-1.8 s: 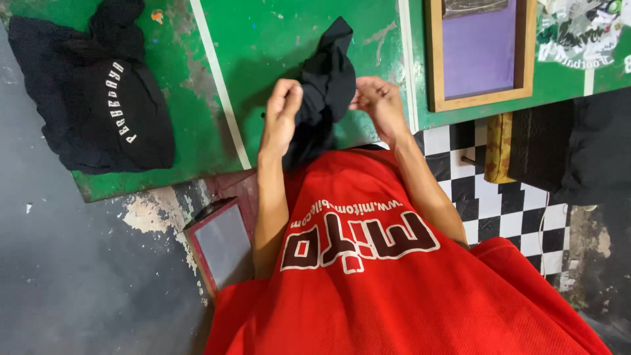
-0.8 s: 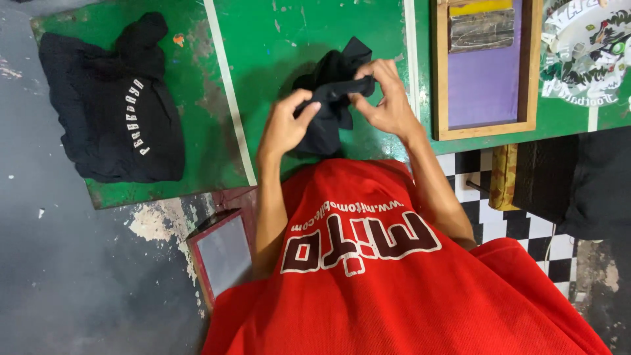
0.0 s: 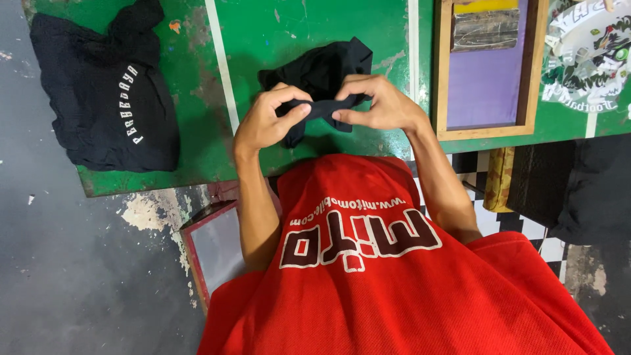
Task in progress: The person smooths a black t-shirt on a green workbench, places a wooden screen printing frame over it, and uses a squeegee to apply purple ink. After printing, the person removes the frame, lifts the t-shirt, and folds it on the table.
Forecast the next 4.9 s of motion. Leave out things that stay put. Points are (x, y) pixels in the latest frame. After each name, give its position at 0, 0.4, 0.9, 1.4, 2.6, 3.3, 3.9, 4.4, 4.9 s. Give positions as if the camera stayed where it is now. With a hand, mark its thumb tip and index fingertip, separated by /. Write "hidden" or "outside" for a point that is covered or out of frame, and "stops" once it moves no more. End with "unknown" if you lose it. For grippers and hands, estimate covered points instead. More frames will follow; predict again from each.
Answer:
plain black t-shirt: (318, 87) (304, 89) (324, 76) (316, 83) (326, 97) (344, 77) (345, 76) (336, 90) (342, 66)
left hand: (306, 107)/(311, 100) (282, 18)/(291, 8) (319, 75)/(320, 69) (338, 88)/(342, 53) (307, 54)/(305, 58) (339, 70)/(322, 34) (308, 73)/(303, 73) (318, 74)/(330, 71) (299, 69)/(310, 64)
right hand: (334, 118)/(336, 110) (333, 124)/(344, 129) (338, 81)/(336, 30) (340, 93)/(333, 88) (341, 96)/(351, 99) (351, 100)/(343, 45) (379, 36)/(396, 49) (384, 67)/(360, 114) (383, 30)/(359, 26)

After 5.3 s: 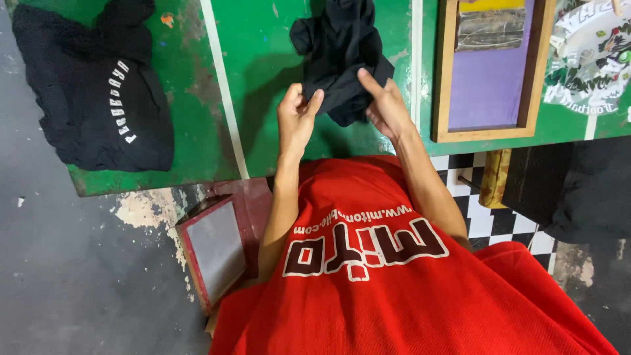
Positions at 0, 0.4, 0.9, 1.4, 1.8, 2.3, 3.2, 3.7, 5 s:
plain black t-shirt: (340, 61) (341, 63) (339, 66) (333, 71) (341, 71) (341, 84) (344, 71) stops
left hand: (319, 94)/(314, 91) (317, 98)/(310, 95) (296, 114)/(301, 93) (305, 112)/(301, 116) (317, 107)/(301, 118) (301, 110)/(292, 127) (349, 113)/(351, 109) (347, 114)/(348, 113) (350, 122)/(351, 119)
right hand: (355, 75)/(357, 78) (339, 89)/(352, 76) (386, 82)/(380, 71) (368, 109)/(370, 111) (350, 87)/(348, 79) (338, 106)/(346, 95) (353, 112)/(362, 118) (350, 123)/(349, 115) (352, 110)/(365, 85)

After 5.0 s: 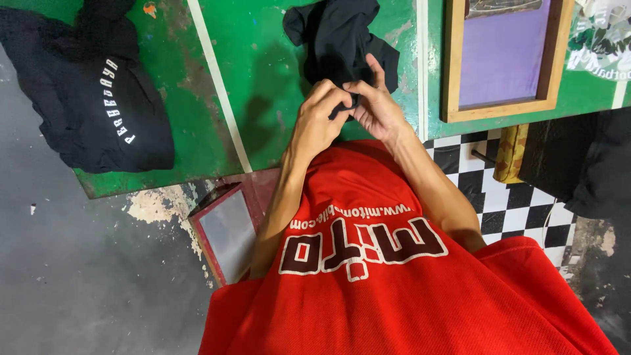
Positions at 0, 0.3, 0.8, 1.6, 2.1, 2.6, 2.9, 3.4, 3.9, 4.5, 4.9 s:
plain black t-shirt: (341, 49) (339, 47) (339, 43) (336, 45) (329, 46) (256, 27) (299, 20) (314, 40) (313, 43) (309, 47) (308, 47)
left hand: (345, 107)/(346, 104) (350, 124)/(351, 122) (340, 118)/(337, 70) (290, 82)/(306, 91) (315, 106)/(299, 70) (312, 70)/(307, 60) (306, 62)/(306, 55) (325, 88)/(324, 85) (327, 100)/(329, 92) (326, 118)/(327, 117) (318, 113)/(321, 116)
right hand: (348, 90)/(363, 59) (354, 92)/(351, 84) (331, 93)/(328, 95) (319, 82)/(308, 80) (340, 40)/(339, 26) (293, 56)/(278, 45) (419, 20)/(429, 29) (330, 88)/(328, 79) (331, 102)/(328, 95) (334, 123)/(331, 117) (340, 113)/(335, 110)

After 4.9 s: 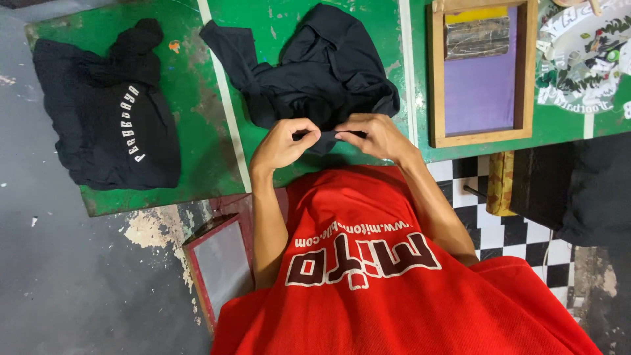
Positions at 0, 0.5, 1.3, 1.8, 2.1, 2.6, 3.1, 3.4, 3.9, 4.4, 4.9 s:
plain black t-shirt: (311, 81) (305, 88) (301, 85) (301, 87) (303, 92) (299, 96) stops
left hand: (318, 137)/(321, 140) (310, 139)/(304, 146) (333, 148)/(336, 131) (329, 142)/(333, 138) (309, 134)/(313, 138) (304, 134)/(296, 130) (325, 142)/(324, 135) (333, 136)/(331, 131) (318, 122)/(325, 117) (312, 119)/(319, 115) (323, 136)/(326, 129)
right hand: (337, 136)/(333, 134) (341, 142)/(339, 144) (338, 140)/(340, 141) (339, 141)/(338, 139) (348, 135)/(348, 133) (349, 140)/(352, 135) (349, 137)/(352, 130) (336, 131)/(335, 127) (338, 124)/(340, 106) (337, 128)/(340, 129) (338, 141)/(340, 141)

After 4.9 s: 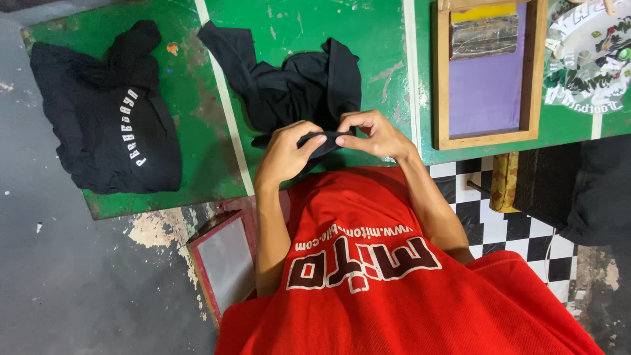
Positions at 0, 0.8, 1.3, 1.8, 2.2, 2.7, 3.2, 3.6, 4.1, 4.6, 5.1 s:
plain black t-shirt: (296, 94) (295, 100) (294, 102) (297, 106) (287, 110) (282, 108) (283, 111) (286, 111) (304, 106) (304, 114) (303, 99)
left hand: (323, 137)/(326, 129) (313, 141)/(314, 137) (322, 146)/(319, 148) (327, 153)/(325, 153) (338, 144)/(339, 139) (338, 152)/(337, 133) (336, 161)/(338, 138) (323, 158)/(320, 156) (328, 150)/(315, 154) (317, 169)/(302, 178) (321, 151)/(305, 164)
right hand: (338, 141)/(340, 141) (348, 147)/(350, 147) (346, 142)/(348, 144) (352, 142)/(355, 145) (345, 145)/(350, 147) (340, 146)/(342, 147) (338, 152)/(338, 153) (355, 134)/(355, 133) (390, 80)/(395, 64) (366, 113)/(368, 111) (325, 144)/(316, 117)

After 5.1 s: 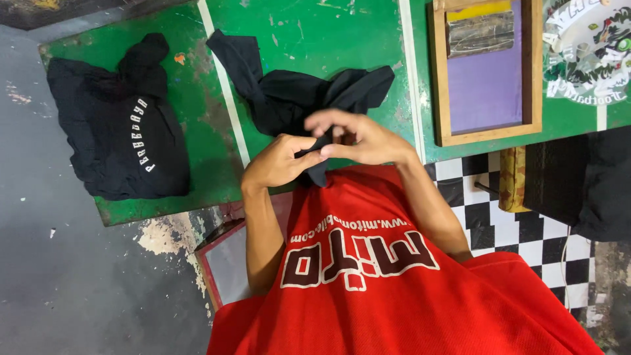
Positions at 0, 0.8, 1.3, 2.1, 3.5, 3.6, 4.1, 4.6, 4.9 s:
plain black t-shirt: (301, 105) (303, 113) (322, 119) (312, 129) (311, 116) (307, 114) (314, 116) (315, 111) (320, 117)
left hand: (320, 155)/(304, 167) (323, 151)/(304, 166) (313, 154)/(297, 168) (310, 156)/(301, 165) (328, 121)/(324, 117) (331, 123)/(326, 119) (322, 127)/(324, 127) (330, 132)/(332, 131) (327, 148)/(326, 146)
right hand: (322, 147)/(313, 122) (342, 143)/(343, 140) (412, 81)/(416, 64) (366, 122)/(363, 100) (343, 117)/(351, 108) (339, 123)/(353, 99) (372, 85)/(371, 80) (337, 132)/(332, 119) (356, 129)/(355, 127)

